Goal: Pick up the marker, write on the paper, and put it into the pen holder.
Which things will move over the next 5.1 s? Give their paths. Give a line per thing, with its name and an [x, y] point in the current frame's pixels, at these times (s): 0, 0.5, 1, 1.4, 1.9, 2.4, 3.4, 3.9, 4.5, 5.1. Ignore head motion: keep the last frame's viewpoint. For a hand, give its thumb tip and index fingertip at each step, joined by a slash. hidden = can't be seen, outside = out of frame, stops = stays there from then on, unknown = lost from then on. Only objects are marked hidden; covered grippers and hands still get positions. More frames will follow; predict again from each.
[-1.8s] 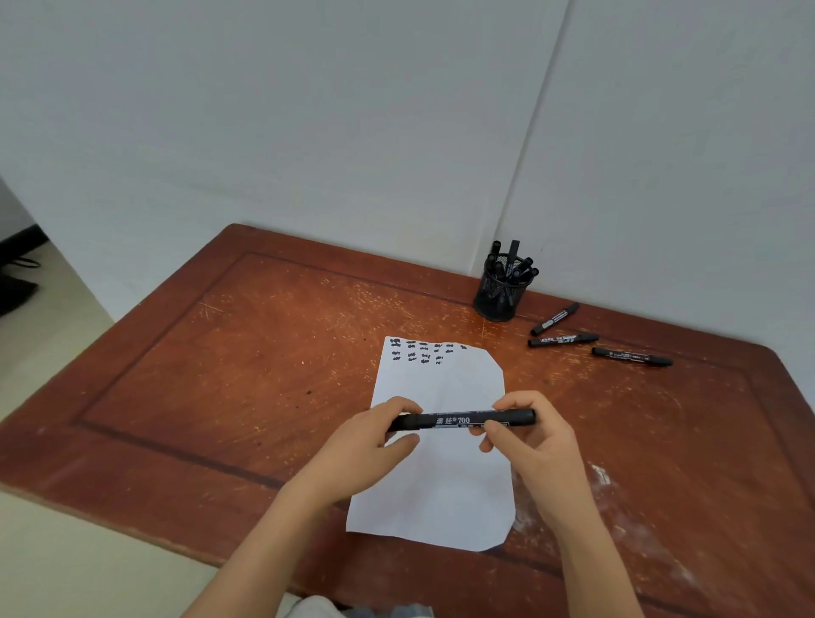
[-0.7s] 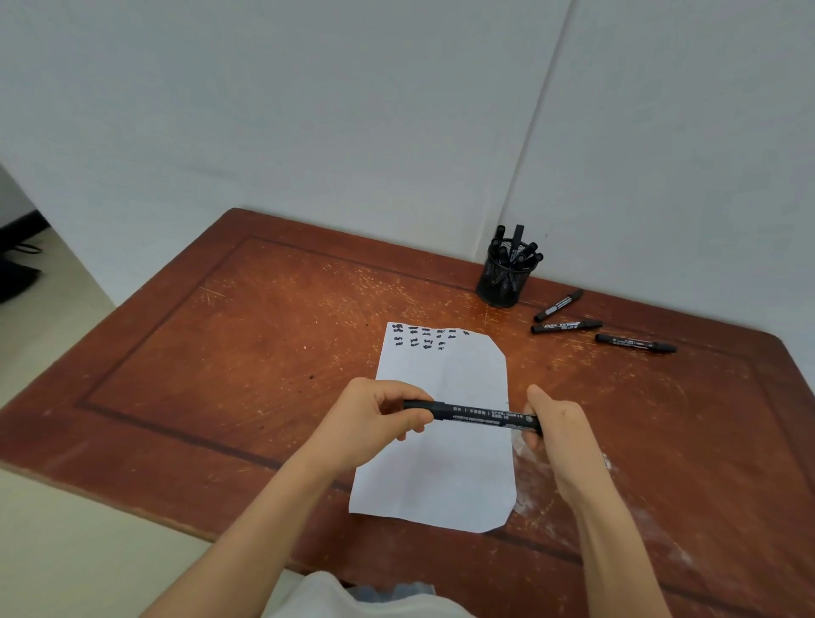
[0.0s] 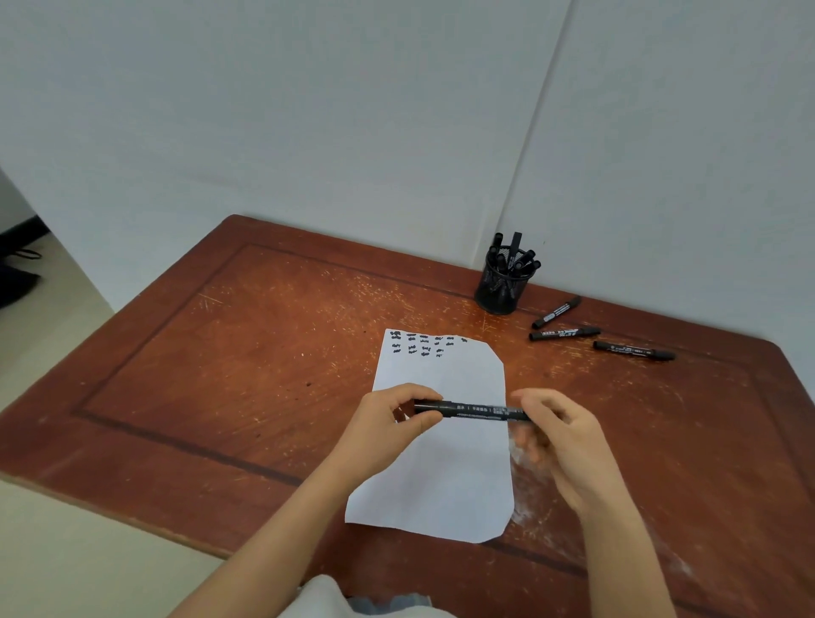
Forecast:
black marker: [474, 412] [554, 366] [552, 269] [560, 232] [545, 244] [530, 246] [534, 258] stops
black marker: [564, 334] [564, 334] [564, 334] [564, 334] [564, 334] [564, 334] [564, 334] [563, 339] [570, 343] [529, 380]
left hand: [437, 408]/[448, 401] [435, 396]/[425, 370] [411, 429]/[401, 403] [410, 429]/[399, 415] [411, 426]/[401, 409] [413, 425]/[402, 409] [410, 424]/[400, 408] [410, 424]/[401, 406] [410, 426]/[401, 409] [411, 402]/[402, 377]
right hand: [520, 395]/[506, 404] [543, 351]/[535, 353] [567, 289]/[558, 290] [567, 224]/[567, 229] [553, 229]/[555, 231] [530, 234]/[537, 239] [572, 326]/[566, 317] [560, 342]/[548, 328] [546, 337]/[538, 324] [551, 364]/[558, 360]

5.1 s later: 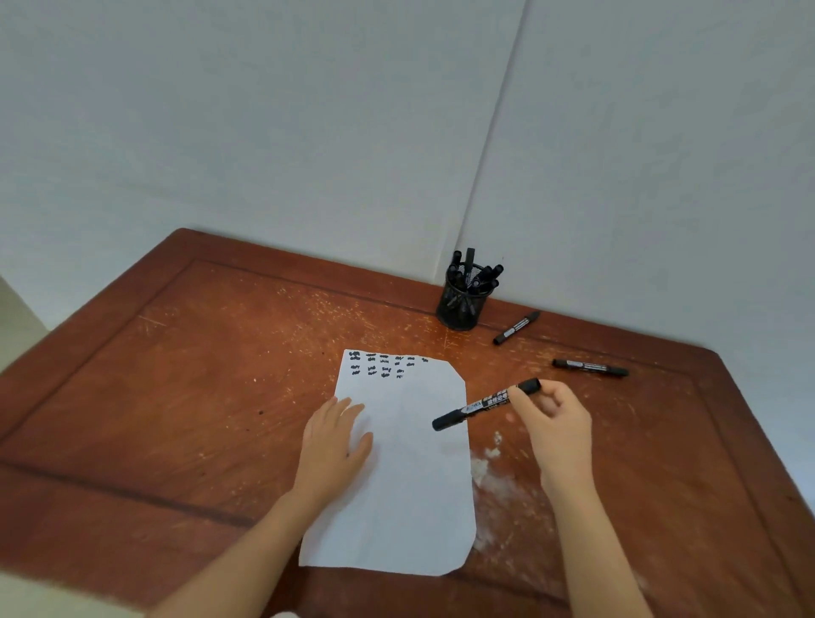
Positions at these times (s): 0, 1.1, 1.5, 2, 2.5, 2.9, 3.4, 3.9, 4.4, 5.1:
black marker: [486, 404] [549, 430] [521, 380] [466, 380] [448, 373] [443, 374] [443, 377] [444, 377] [449, 378] [502, 421]
black marker cap: hidden [354, 506] [382, 431] [401, 433] [400, 436] [401, 437] [401, 436] [401, 436] [401, 436] [382, 429]
left hand: [369, 430]/[361, 401] [388, 496]/[352, 498] [388, 431]/[374, 434] [402, 435]/[394, 434] [398, 444]/[392, 450] [400, 442]/[393, 445] [401, 442]/[394, 443] [401, 442]/[393, 445] [401, 443]/[393, 448] [385, 428]/[399, 417]
right hand: [507, 387]/[514, 383] [536, 407]/[549, 425] [499, 363]/[493, 359] [441, 378]/[446, 374] [428, 368]/[429, 366] [425, 370]/[425, 366] [425, 372]/[425, 369] [428, 373]/[428, 369] [433, 375]/[433, 370] [497, 407]/[478, 404]

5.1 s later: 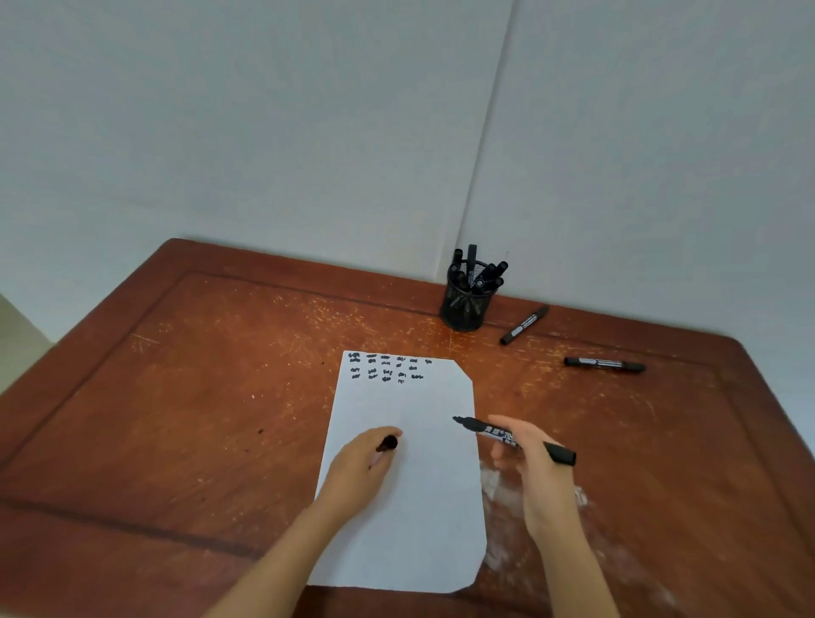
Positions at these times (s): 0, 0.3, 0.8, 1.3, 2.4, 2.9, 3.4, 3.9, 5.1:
black marker: [513, 438] [468, 457] [445, 474] [443, 488] [453, 460] [461, 444] [507, 343] [493, 254] [468, 261]
black marker cap: [387, 443] [367, 456] [383, 470] hidden hidden hidden hidden hidden hidden
left hand: [390, 443]/[405, 430] [369, 456]/[381, 435] [390, 461]/[404, 435] [404, 498]/[410, 486] [416, 470]/[406, 459] [426, 479]/[427, 446] [376, 468]/[359, 470] [374, 466]/[363, 466] [375, 468]/[363, 460]
right hand: [507, 421]/[486, 419] [462, 460]/[465, 457] [442, 492]/[436, 484] [469, 465]/[469, 528] [473, 447]/[463, 481] [447, 452]/[437, 453] [507, 363]/[492, 349] [492, 242]/[497, 246] [467, 246]/[465, 242]

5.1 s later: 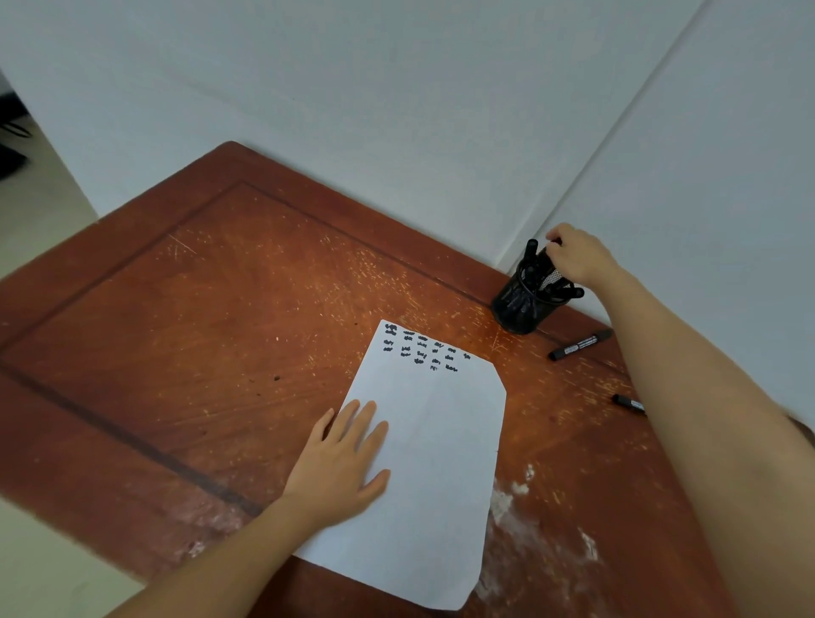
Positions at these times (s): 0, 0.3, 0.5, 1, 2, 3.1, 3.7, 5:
black marker: [579, 344] [579, 344] [579, 344] [584, 344] [591, 363] [484, 494] [483, 536] [808, 494]
left hand: [384, 454]/[372, 437] [385, 452]/[371, 437] [385, 450]/[368, 436] [380, 465]/[372, 429] [382, 456]/[368, 435] [424, 528]/[440, 464] [439, 550]/[410, 557] [341, 457]/[297, 485]
right hand: [552, 243]/[549, 237] [613, 266]/[600, 262] [650, 332]/[641, 336] [570, 365]/[560, 336] [574, 384]/[560, 365] [566, 496]/[553, 479] [477, 523]/[468, 542] [741, 434]/[748, 459]

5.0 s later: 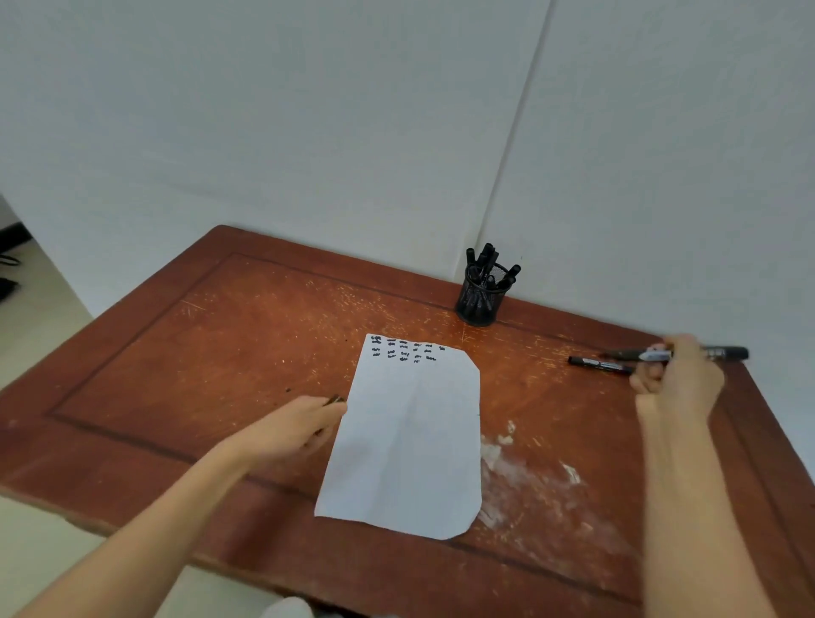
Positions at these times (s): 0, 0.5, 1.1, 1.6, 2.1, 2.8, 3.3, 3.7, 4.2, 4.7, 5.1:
black marker: [672, 354] [560, 372] [486, 384] [461, 369] [460, 370] [466, 370] [510, 405] [500, 413] [491, 427] [450, 450] [451, 460]
black marker cap: [335, 401] [389, 402] [405, 431] [409, 432] [409, 431] [409, 432] [407, 431] [380, 409] [389, 429] [385, 447] hidden
left hand: [350, 411]/[321, 430] [396, 401]/[382, 415] [407, 429]/[407, 433] [408, 434]/[408, 415] [408, 433]/[409, 415] [406, 434]/[406, 421] [407, 437]/[408, 433] [391, 413]/[405, 402] [406, 436]/[418, 421] [409, 454]/[428, 448] [416, 476]/[409, 485]
right hand: [621, 326]/[624, 337] [542, 352]/[537, 351] [463, 377]/[465, 371] [444, 366]/[444, 359] [443, 365]/[443, 361] [449, 365]/[450, 360] [486, 396]/[488, 386] [482, 413]/[472, 397] [469, 420]/[481, 418] [443, 451]/[442, 441] [486, 426]/[483, 451]

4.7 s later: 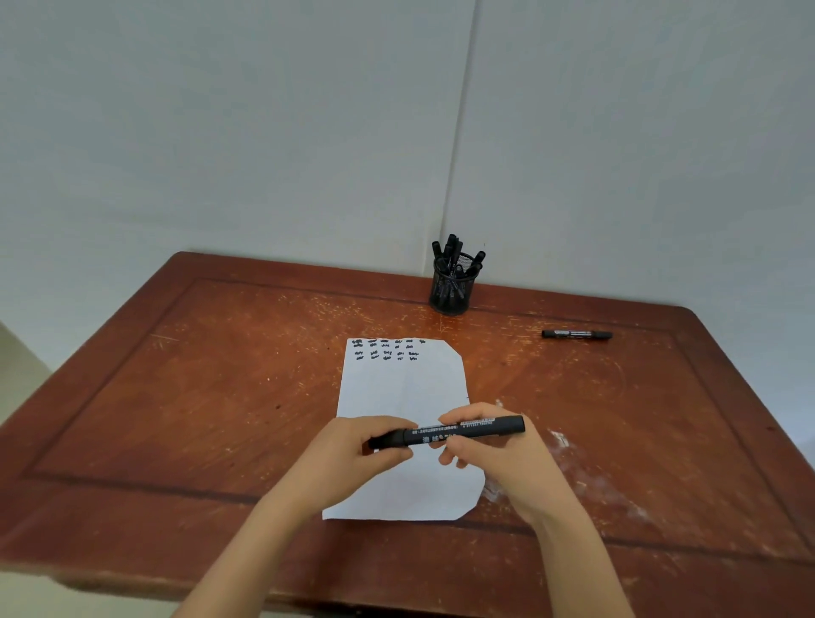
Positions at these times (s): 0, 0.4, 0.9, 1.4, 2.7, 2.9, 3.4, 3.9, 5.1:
black marker: [447, 432] [449, 440] [449, 430] [460, 430] [485, 390] [497, 347] [499, 223] [491, 238] [473, 263]
left hand: [409, 444]/[426, 434] [418, 462]/[414, 472] [415, 448]/[398, 463] [425, 437]/[402, 450] [362, 432]/[344, 436] [362, 443]/[344, 439] [358, 424]/[348, 436] [364, 438]/[348, 429] [363, 435]/[347, 423]
right hand: [441, 434]/[439, 425] [476, 404]/[477, 427] [479, 399]/[497, 422] [480, 409]/[508, 434] [477, 380]/[460, 371] [494, 362]/[477, 342] [505, 222]/[510, 219] [496, 228]/[497, 222] [501, 236]/[499, 229]

